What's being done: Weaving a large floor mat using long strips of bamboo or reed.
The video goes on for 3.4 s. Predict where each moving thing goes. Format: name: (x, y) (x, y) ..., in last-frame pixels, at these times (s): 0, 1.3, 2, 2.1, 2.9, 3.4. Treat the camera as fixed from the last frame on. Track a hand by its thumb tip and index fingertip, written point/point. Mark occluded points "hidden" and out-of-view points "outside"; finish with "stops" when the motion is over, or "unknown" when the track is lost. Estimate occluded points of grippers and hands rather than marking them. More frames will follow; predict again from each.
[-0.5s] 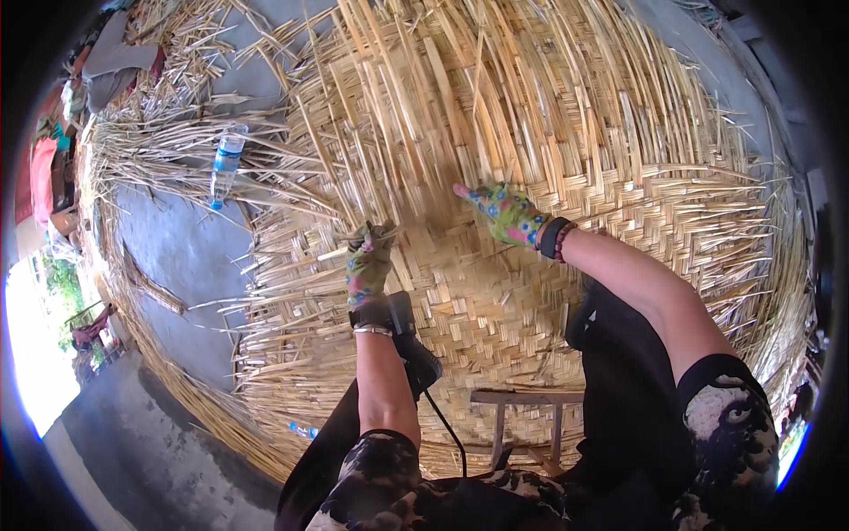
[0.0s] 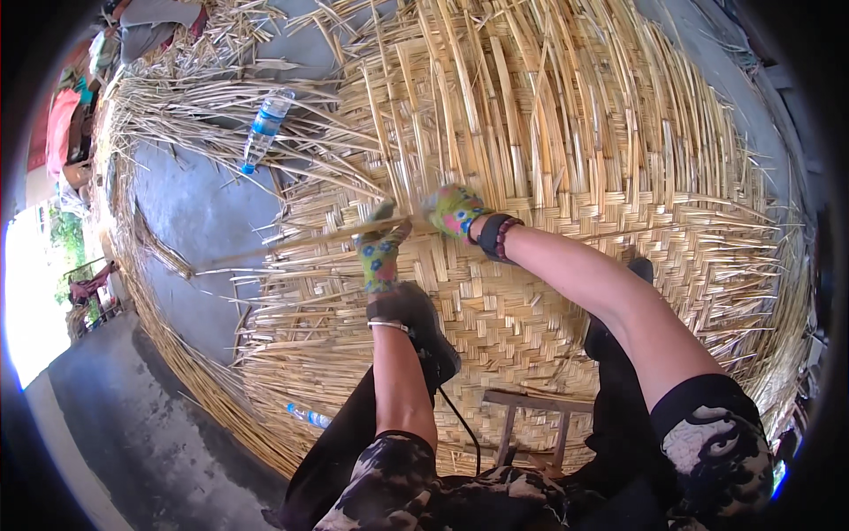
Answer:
long flat reed strip: (398, 226) (417, 231) (487, 216) (522, 204) hidden hidden
left hand: (407, 222)/(389, 205) (388, 222)/(386, 217) (436, 210)/(433, 196) (494, 215)/(494, 205) (618, 241)/(628, 208) (584, 268)/(576, 242)
right hand: (433, 216)/(432, 210) (461, 243)/(436, 225) (535, 240)/(524, 216) (569, 224)/(562, 202) (664, 209)/(666, 192) (660, 279)/(658, 280)

